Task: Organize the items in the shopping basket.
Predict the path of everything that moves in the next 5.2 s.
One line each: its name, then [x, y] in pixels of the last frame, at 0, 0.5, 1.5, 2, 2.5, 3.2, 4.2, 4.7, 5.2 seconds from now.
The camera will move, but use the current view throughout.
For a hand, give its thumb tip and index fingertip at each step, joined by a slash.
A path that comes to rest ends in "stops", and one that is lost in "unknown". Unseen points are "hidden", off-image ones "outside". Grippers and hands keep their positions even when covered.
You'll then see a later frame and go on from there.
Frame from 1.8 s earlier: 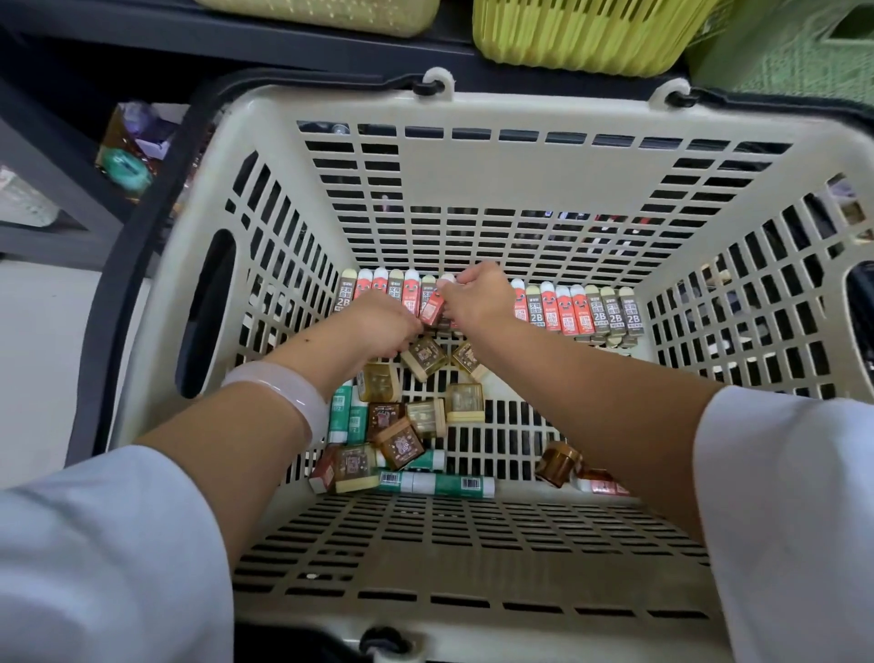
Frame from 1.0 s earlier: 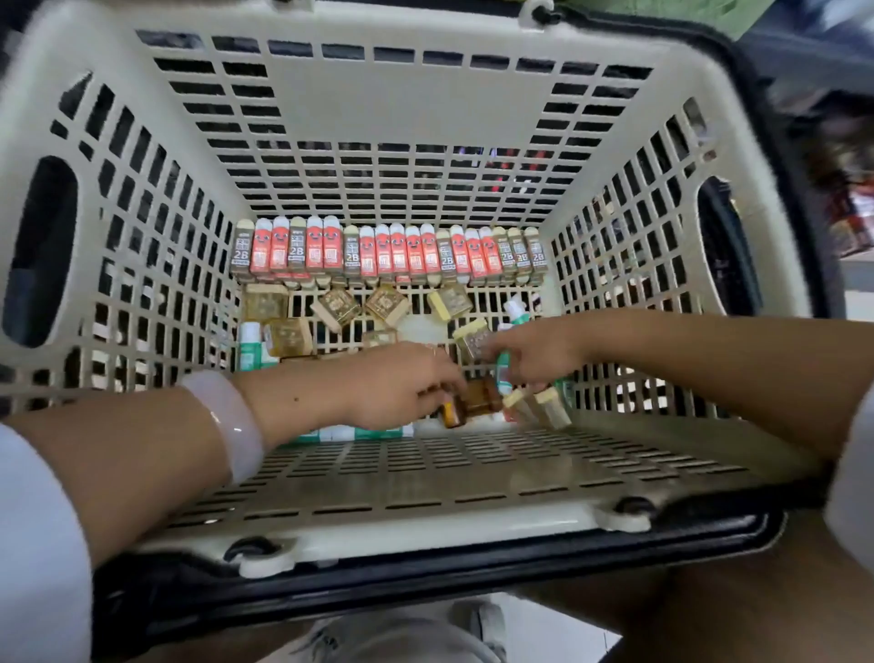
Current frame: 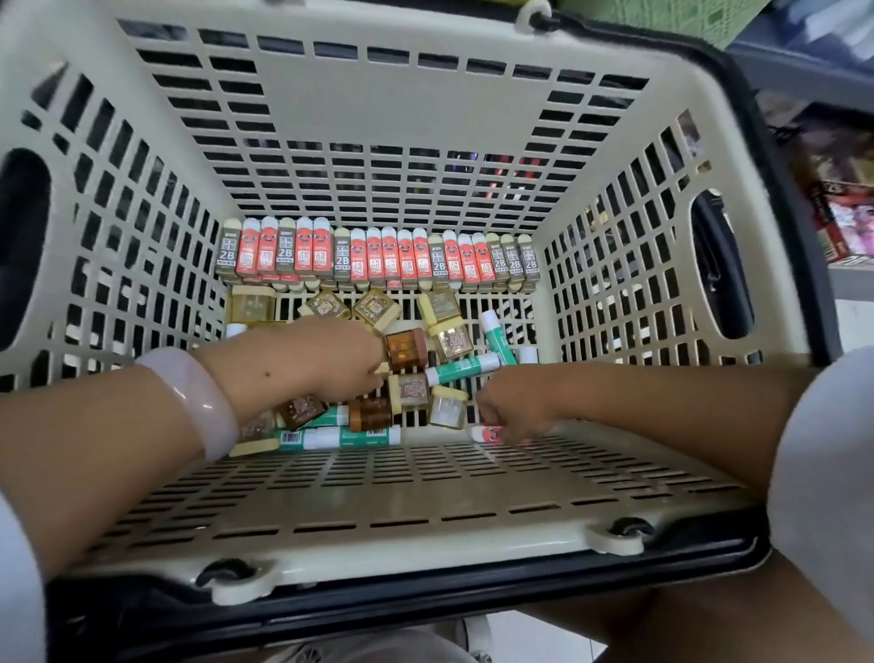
red eraser: [493, 435] [355, 254] [345, 248] stops
yellow pencil sharpener: [438, 308] [442, 309] [448, 313] [533, 283] [551, 402] [561, 422] stops
dark brown pencil sharpener: [406, 349] [406, 349] [406, 349] [406, 349] [411, 348] [419, 346] [460, 324] [536, 387] [550, 402]
yellow pencil sharpener: [408, 391] [408, 391] [408, 391] [408, 391] [408, 391] [408, 391] [408, 391] [417, 407] [453, 359]
green glue stick: [497, 338] hidden hidden [523, 330] [501, 334] stops
left hand: [384, 369]/[352, 378] [337, 316]/[339, 319] [378, 370]/[405, 353] [499, 398]/[548, 393] [437, 383]/[462, 368] [400, 358]/[413, 318] [472, 333]/[462, 308] [421, 418]/[408, 386] [463, 378]/[456, 345]
right hand: [492, 434]/[494, 423] [346, 231]/[361, 241] [442, 322]/[430, 300] [516, 293]/[500, 267] [541, 393]/[513, 390] [501, 334]/[499, 338] [463, 320]/[465, 309] [531, 386]/[510, 363] [459, 374]/[446, 340]

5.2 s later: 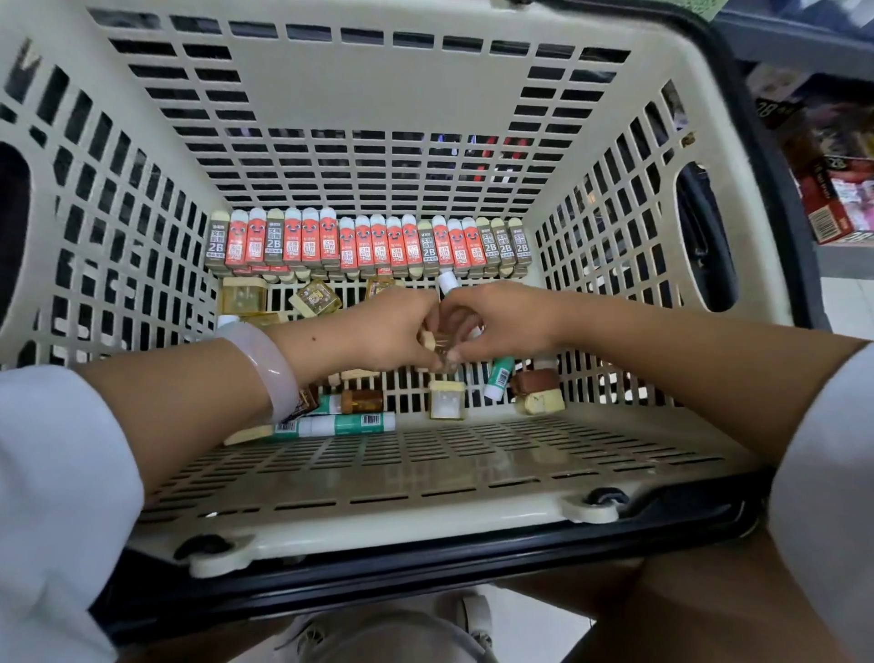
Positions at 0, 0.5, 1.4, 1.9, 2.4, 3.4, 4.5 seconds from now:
yellow pencil sharpener: [438, 342] [510, 321] [492, 326] [481, 330] [545, 363] stops
yellow pencil sharpener: [447, 399] [450, 405] [442, 398] [431, 366] [444, 326] [522, 342] [545, 345]
yellow pencil sharpener: [443, 328] [443, 328] [443, 328] [443, 328] [443, 315] [442, 294] hidden
left hand: [449, 361]/[441, 328] [439, 409]/[481, 396] [435, 417]/[442, 382] [423, 384]/[432, 348] [443, 341]/[444, 320] [424, 325]/[463, 302] [385, 329]/[388, 306]
right hand: [444, 357]/[432, 324] [508, 328]/[509, 309] [510, 349]/[517, 347] [465, 319]/[467, 320] [457, 330]/[445, 305] [517, 321]/[526, 330] [512, 321]/[512, 317]

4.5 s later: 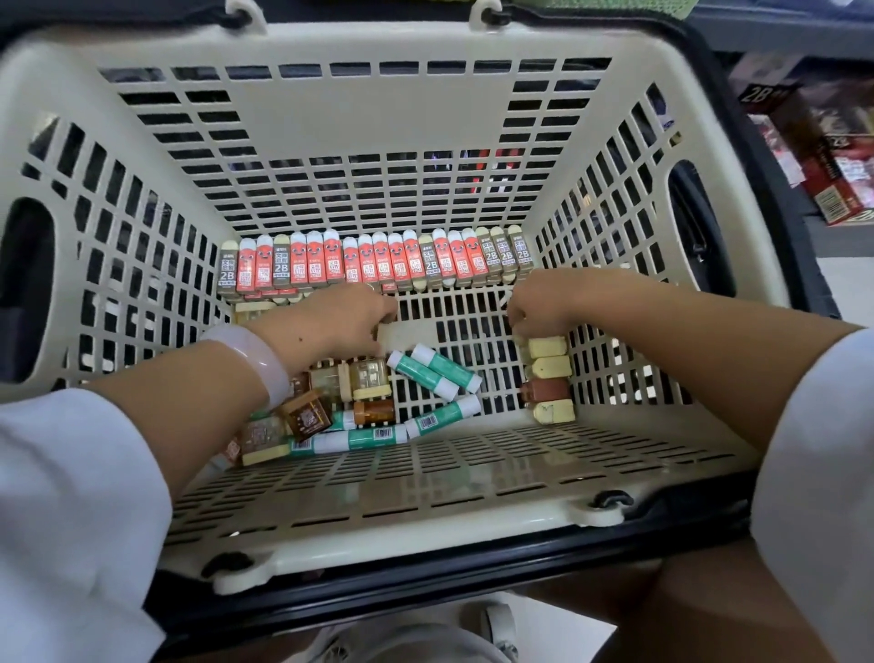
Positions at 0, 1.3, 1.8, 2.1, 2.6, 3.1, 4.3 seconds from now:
yellow pencil sharpener: [370, 379] [378, 352] [483, 371] [503, 393] [510, 394] stops
amber pencil sharpener: [374, 411] [374, 411] [367, 418] [372, 416] [434, 348] [465, 350] [508, 373]
beige pencil sharpener: [330, 383] [330, 383] [330, 383] [330, 383] [330, 383] [335, 386] [486, 344]
amber pencil sharpener: [306, 414] [306, 414] [306, 414] [306, 414] [306, 414] [306, 414] [302, 441]
left hand: [387, 344]/[388, 321] [380, 361]/[374, 345] [390, 424]/[364, 409] [377, 414]/[369, 404] [428, 357]/[418, 322] [340, 405]/[344, 372] [323, 436]/[324, 412]
right hand: [512, 328]/[512, 324] [433, 338]/[422, 324] [474, 381]/[461, 353] [485, 408]/[477, 399] [417, 337]/[395, 274] [468, 355]/[466, 342] [476, 350]/[464, 324]

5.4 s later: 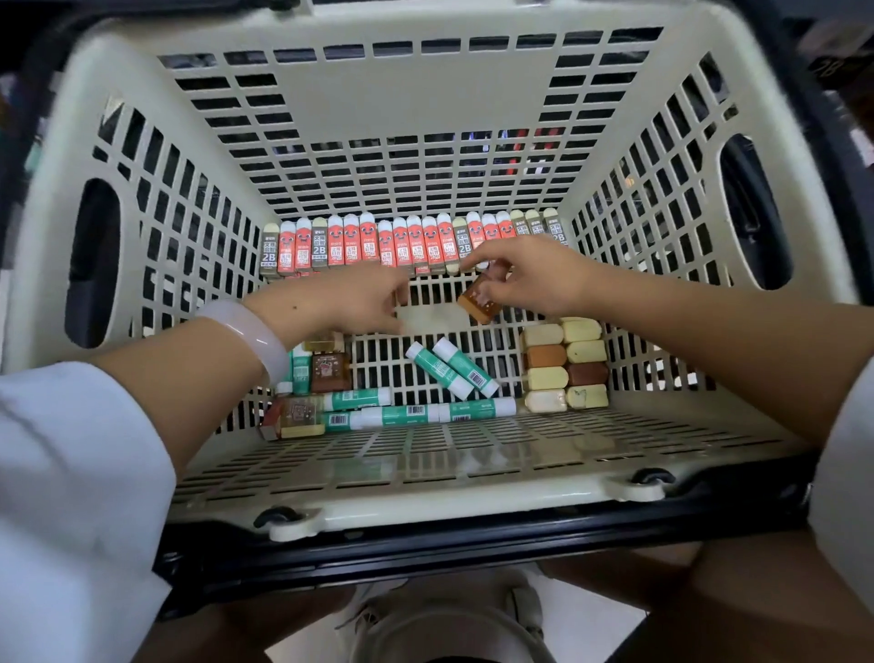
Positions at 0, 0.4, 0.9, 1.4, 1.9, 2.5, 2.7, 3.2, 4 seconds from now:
amber pencil sharpener: [482, 298] [488, 294] [518, 299] [531, 323] [539, 314] stops
dark brown pencil sharpener: [329, 370] [329, 373] [328, 375] [400, 333] [489, 297] [493, 326] [496, 349] [503, 403] [508, 402]
beige pencil sharpener: hidden hidden hidden hidden [315, 329] [315, 329] [315, 329] [315, 329] [351, 320]
green glue stick: [466, 368] [466, 368] [466, 368] [466, 368] [466, 368] [465, 396] [450, 373] [326, 308] hidden
green glue stick: [478, 409] [478, 409] [478, 409] [478, 409] [478, 409] [487, 411] [472, 386] [392, 375] [392, 375]
left hand: [408, 328]/[406, 307] [351, 369]/[367, 345] [330, 372]/[344, 353] [394, 334]/[397, 321] [469, 344]/[466, 315] [482, 421]/[483, 392] [462, 394]/[461, 385] [307, 302]/[314, 295] [346, 335]/[352, 305]
right hand: [475, 288]/[454, 269] [487, 292]/[483, 269] [531, 297]/[534, 293] [529, 334]/[504, 321] [475, 278]/[477, 270] [477, 307]/[474, 295] [482, 340]/[474, 327] [479, 407]/[475, 398] [439, 348]/[419, 323]

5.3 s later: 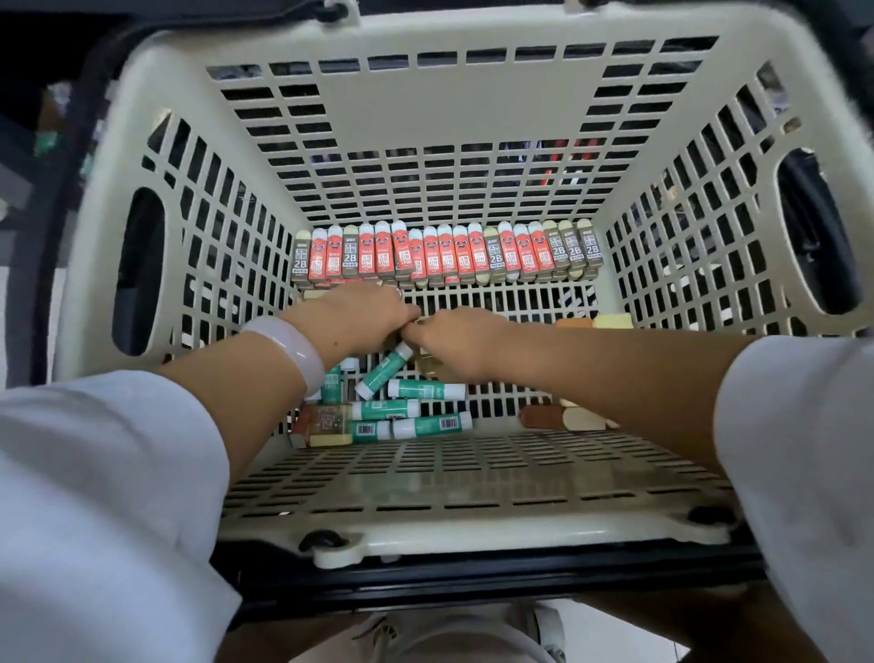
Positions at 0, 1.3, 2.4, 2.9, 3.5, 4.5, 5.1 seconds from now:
red eraser: [300, 428] [300, 428] [300, 428] [300, 428] [300, 428] [301, 434] [424, 270]
beige pencil sharpener: [432, 364] [539, 398] stops
beige pencil sharpener: hidden [486, 325] [534, 375] stops
yellow pencil sharpener: [329, 425] [329, 425] [502, 327] [535, 354] stops
beige pencil sharpener: hidden hidden hidden hidden [421, 299] [528, 334] [532, 331]
left hand: [398, 330]/[405, 322] [474, 335]/[470, 318] [400, 337]/[395, 320] [338, 319]/[354, 292] [433, 315]/[435, 323] [314, 432]/[301, 431] [421, 265]/[403, 254]
right hand: [420, 355]/[403, 338] [477, 323]/[465, 296] [488, 338]/[481, 309] [496, 331]/[488, 322] [450, 297]/[437, 273] [507, 335]/[494, 330] [432, 267]/[430, 267]

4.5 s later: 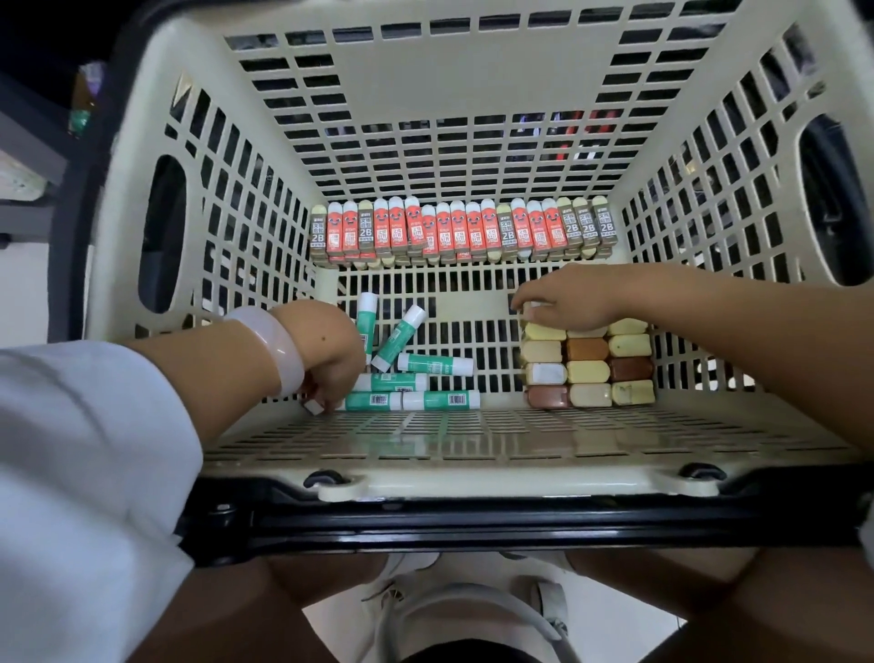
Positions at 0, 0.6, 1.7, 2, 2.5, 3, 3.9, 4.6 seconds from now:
red eraser: [314, 401] [435, 243] [428, 219] stops
green glue stick: [366, 401] [366, 401] [366, 401] [366, 401] [366, 401] [366, 401] [409, 336] [388, 359]
green glue stick: [391, 381] [391, 381] [391, 381] [391, 381] [395, 387] [431, 381] [431, 381] [414, 376]
green glue stick: [399, 338] [399, 338] [390, 352] [395, 391] [392, 372] [409, 359] [403, 348] [377, 373]
green glue stick: [366, 325] [366, 325] [359, 331] [354, 334] [338, 352] stops
green glue stick: [436, 365] [436, 365] [420, 362] [416, 353] [410, 336] [404, 320] [421, 321] hidden
left hand: [327, 399]/[314, 399] [431, 238]/[414, 227] [375, 311]/[396, 299] [377, 323]/[387, 301] [380, 314]/[394, 297] [375, 309]/[391, 303] [384, 319]/[384, 325] [360, 298]/[378, 299]
right hand: [516, 311]/[505, 307] [443, 240]/[441, 240] [417, 369]/[388, 323] [405, 398]/[396, 364] [400, 408]/[410, 392] [413, 320]/[434, 313] [413, 358]/[408, 293] [380, 348]/[385, 307]

